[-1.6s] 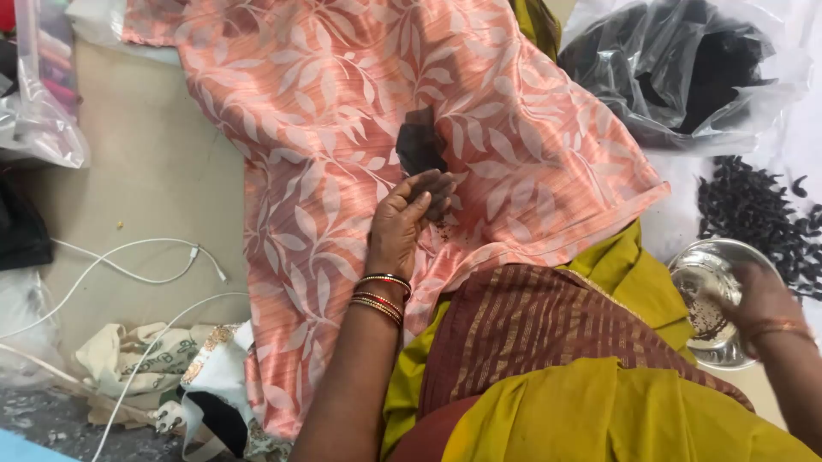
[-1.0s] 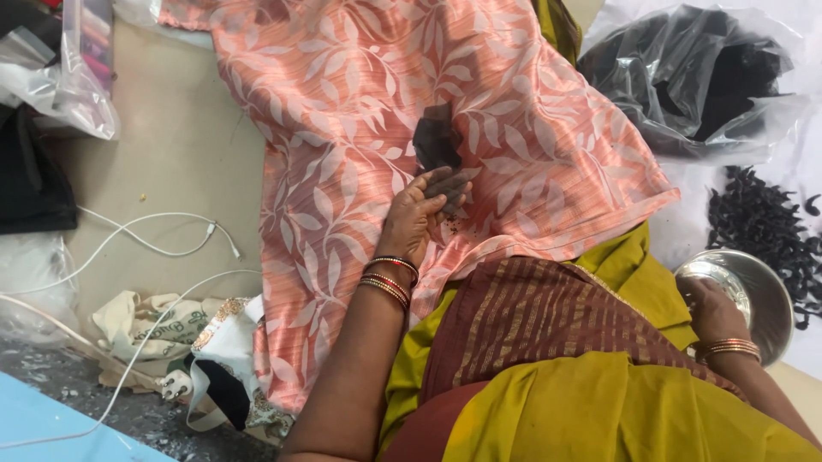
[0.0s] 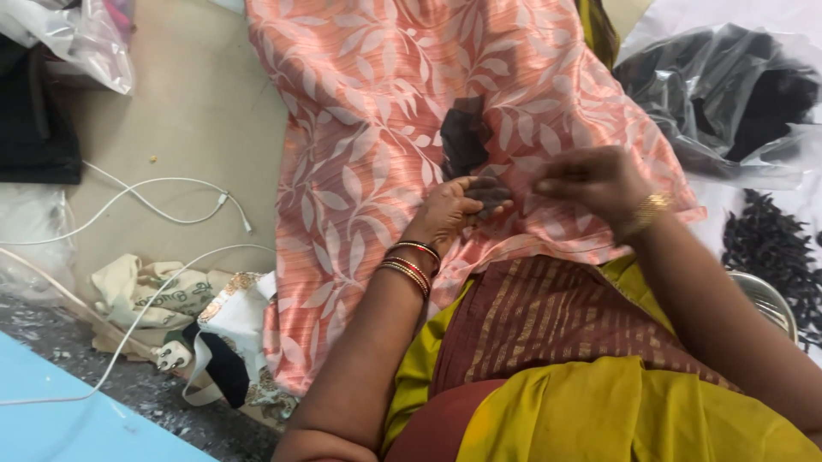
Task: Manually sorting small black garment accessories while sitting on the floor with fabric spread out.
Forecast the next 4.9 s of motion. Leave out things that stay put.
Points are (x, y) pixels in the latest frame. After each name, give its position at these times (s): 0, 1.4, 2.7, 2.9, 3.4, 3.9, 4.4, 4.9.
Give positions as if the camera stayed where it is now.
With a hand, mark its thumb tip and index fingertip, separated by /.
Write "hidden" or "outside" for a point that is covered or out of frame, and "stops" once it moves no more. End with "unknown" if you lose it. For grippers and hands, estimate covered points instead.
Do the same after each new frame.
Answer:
left hand: (484, 204)/(495, 182) (485, 205)/(503, 185) (488, 201)/(502, 189) (487, 201)/(500, 188) (487, 202)/(502, 188) (487, 200)/(496, 189) (483, 193)/(485, 183) (476, 198)/(477, 190)
right hand: (545, 189)/(541, 176) (496, 209)/(483, 187) (507, 191)/(493, 180) (512, 193)/(488, 182) (519, 194)/(504, 184) (514, 194)/(505, 182) (507, 195)/(506, 182) (497, 203)/(495, 193)

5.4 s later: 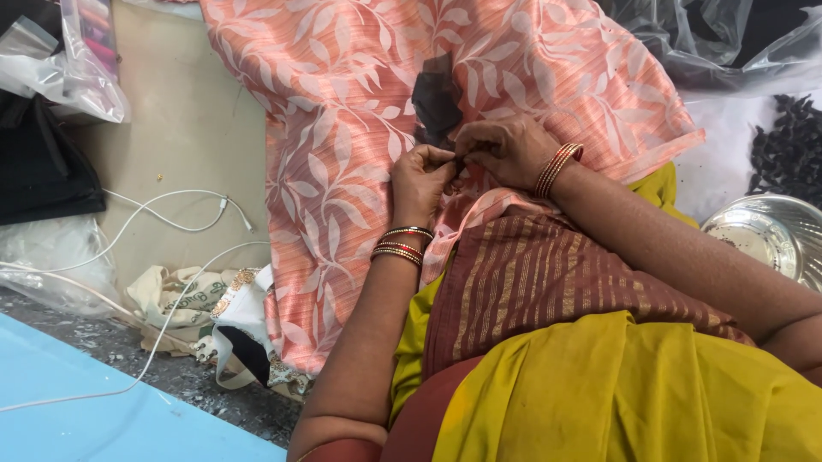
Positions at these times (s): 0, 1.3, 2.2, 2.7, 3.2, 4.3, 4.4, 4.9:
left hand: (456, 160)/(453, 156) (456, 157)/(456, 147) (463, 165)/(457, 153) (456, 163)/(448, 155) (455, 160)/(448, 156) (453, 163)/(433, 145) (455, 164)/(434, 147) (461, 164)/(449, 145)
right hand: (467, 157)/(463, 143) (473, 151)/(469, 143) (473, 156)/(464, 145) (469, 158)/(459, 150) (474, 165)/(458, 149) (474, 173)/(465, 157) (470, 177)/(466, 166) (476, 157)/(476, 163)

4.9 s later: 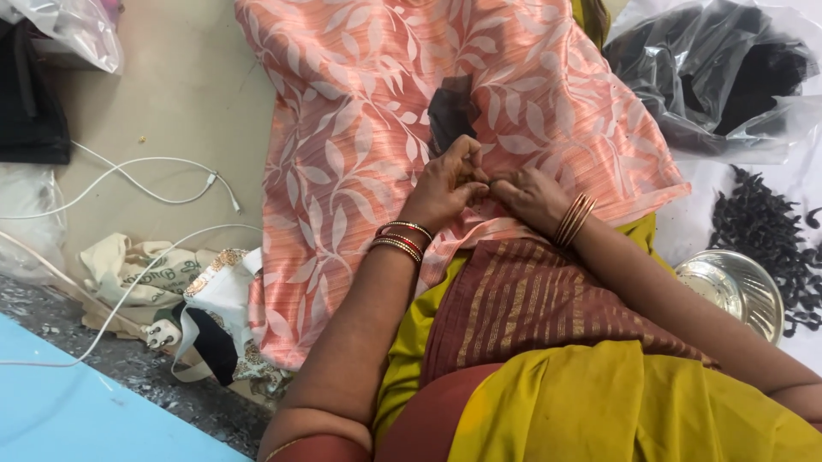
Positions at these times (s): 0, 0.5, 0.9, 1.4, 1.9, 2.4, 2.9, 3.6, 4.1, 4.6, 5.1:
small black fabric piece: (489, 187) (488, 183) (486, 179) (489, 175) (488, 179) (484, 171) stops
left hand: (483, 184)/(476, 164) (487, 177)/(486, 189) (486, 176)/(493, 180) (483, 174)/(488, 176) (483, 176)/(484, 173) (478, 174)/(474, 161) (481, 166)/(486, 177) (481, 163)/(490, 166) (486, 174)/(489, 167) (483, 169)/(483, 163) (483, 172)/(481, 164)
right hand: (495, 181)/(491, 187) (502, 189)/(501, 178) (498, 181)/(495, 170) (499, 178)/(497, 169) (497, 177)/(503, 151) (491, 175)/(497, 142) (500, 172)/(514, 133) (500, 172)/(508, 139) (502, 173)/(510, 126) (498, 171)/(508, 127) (495, 174)/(502, 136)

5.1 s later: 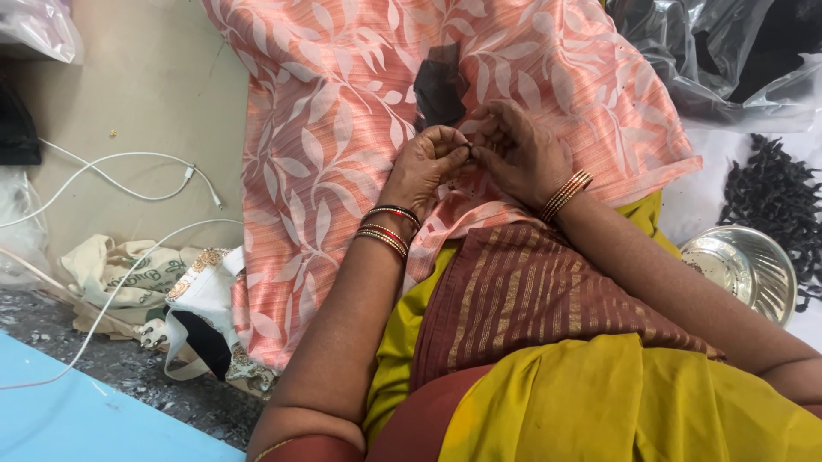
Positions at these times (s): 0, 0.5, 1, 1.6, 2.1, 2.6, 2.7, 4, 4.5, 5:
left hand: (465, 150)/(463, 141) (464, 143)/(462, 138) (464, 145)/(465, 140) (461, 141)/(463, 138) (461, 136)/(465, 140) (467, 140)/(470, 149) (464, 138)/(467, 146) (465, 138)/(478, 155) (466, 150)/(471, 166) (470, 159)/(473, 173)
right hand: (477, 153)/(482, 110) (494, 145)/(493, 110) (473, 163)/(475, 132) (466, 176)/(471, 139) (483, 149)/(493, 132) (482, 150)/(486, 134) (478, 149)/(484, 134) (477, 160)/(474, 148) (475, 158)/(463, 139) (484, 157)/(469, 126)

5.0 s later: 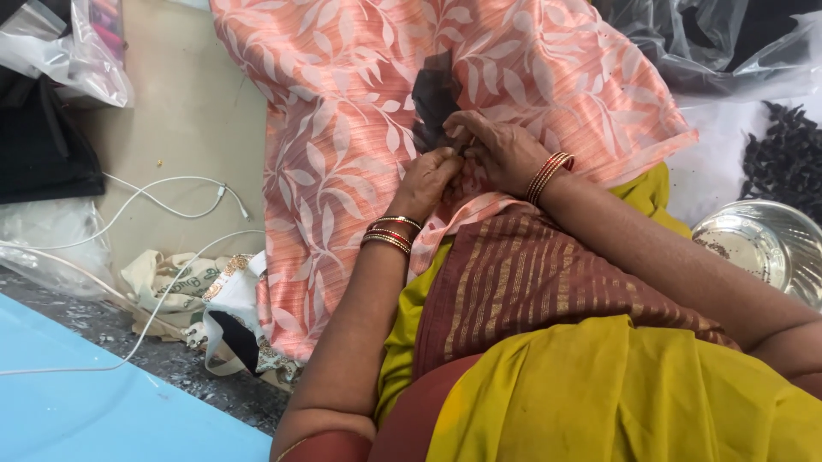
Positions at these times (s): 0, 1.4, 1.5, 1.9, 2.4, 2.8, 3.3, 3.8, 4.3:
small black fabric piece: (460, 151) hidden hidden hidden (457, 153) (463, 159) (476, 153) (459, 149) (461, 150)
left hand: (459, 157)/(464, 171) (450, 157)/(450, 175) (453, 155)/(456, 175) (477, 170)/(471, 170) (452, 151)/(448, 174) (459, 166)/(453, 173) (472, 157)/(472, 142) (453, 145)/(451, 146) (461, 144)/(456, 148)
right hand: (471, 154)/(451, 126) (452, 211)/(434, 131) (452, 213)/(431, 135) (484, 163)/(472, 114) (465, 164)/(456, 140) (476, 173)/(477, 162) (486, 163)/(485, 163) (469, 151)/(459, 161) (467, 148)/(469, 122)

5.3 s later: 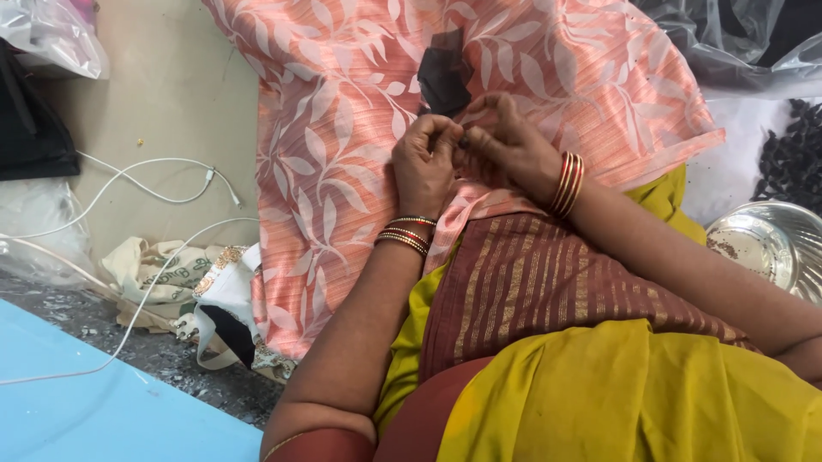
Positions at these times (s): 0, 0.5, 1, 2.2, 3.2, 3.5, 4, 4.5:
small black fabric piece: (461, 133) (461, 142) (463, 138) (469, 138) (451, 151) (457, 156) hidden hidden
left hand: (458, 127)/(457, 133) (452, 132)/(448, 140) (463, 131)/(456, 141) (466, 134)/(464, 136) (452, 139)/(448, 143) (464, 145)/(457, 148) (443, 126)/(447, 125) (393, 116)/(414, 108)
right hand: (472, 136)/(468, 123) (477, 131)/(495, 100) (472, 142)/(482, 104) (477, 143)/(481, 103) (453, 151)/(461, 141) (460, 155)/(465, 152) (774, 140)/(771, 135) (738, 145)/(736, 142)

